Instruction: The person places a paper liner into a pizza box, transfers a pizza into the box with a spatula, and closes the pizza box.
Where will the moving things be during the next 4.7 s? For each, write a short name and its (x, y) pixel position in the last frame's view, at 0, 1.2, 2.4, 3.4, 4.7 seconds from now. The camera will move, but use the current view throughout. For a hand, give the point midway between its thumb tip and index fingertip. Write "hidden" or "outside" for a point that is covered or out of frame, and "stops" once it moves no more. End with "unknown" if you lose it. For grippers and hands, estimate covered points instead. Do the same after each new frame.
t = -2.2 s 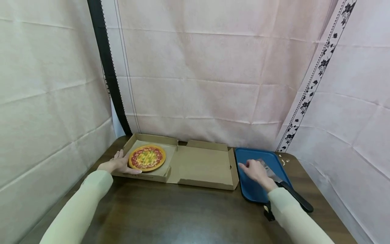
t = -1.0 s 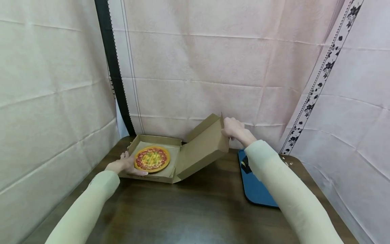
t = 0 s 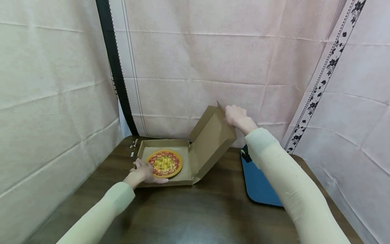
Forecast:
cardboard pizza box: (191, 157) (196, 155) (197, 155) (200, 153) (202, 154)
left hand: (156, 171) (148, 153) (146, 158) (152, 167) (158, 160)
right hand: (226, 118) (224, 114) (225, 113) (221, 109) (217, 111)

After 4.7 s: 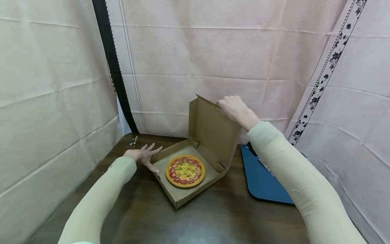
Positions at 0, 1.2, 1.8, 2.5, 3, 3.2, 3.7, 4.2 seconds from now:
left hand: (159, 158) (164, 165) (172, 169) (182, 174) (184, 169) (184, 170) (188, 171) (182, 137)

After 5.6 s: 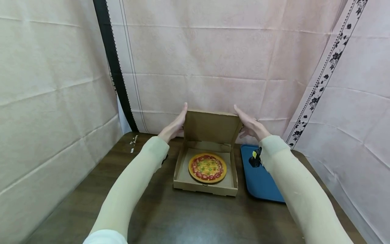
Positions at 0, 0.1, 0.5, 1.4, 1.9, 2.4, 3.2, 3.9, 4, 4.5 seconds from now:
cardboard pizza box: (208, 149) (209, 149) (209, 149) (208, 149) (208, 149) (209, 148) (210, 148) (209, 151) (209, 152) (210, 157)
left hand: (185, 106) (185, 106) (185, 108) (185, 121) (187, 122) (189, 120) (189, 127) (191, 141) (191, 143) (190, 152)
right hand: (234, 110) (232, 110) (230, 116) (231, 125) (234, 124) (234, 120) (234, 128) (233, 143) (232, 145) (231, 154)

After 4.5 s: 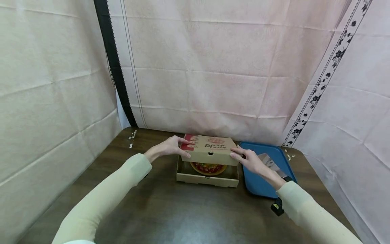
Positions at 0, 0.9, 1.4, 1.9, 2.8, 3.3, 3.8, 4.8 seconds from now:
left hand: (189, 148) (190, 156) (190, 161) (193, 152) unknown
right hand: (230, 151) (228, 159) (227, 163) (227, 157) (215, 142) (214, 147) (214, 150) unknown

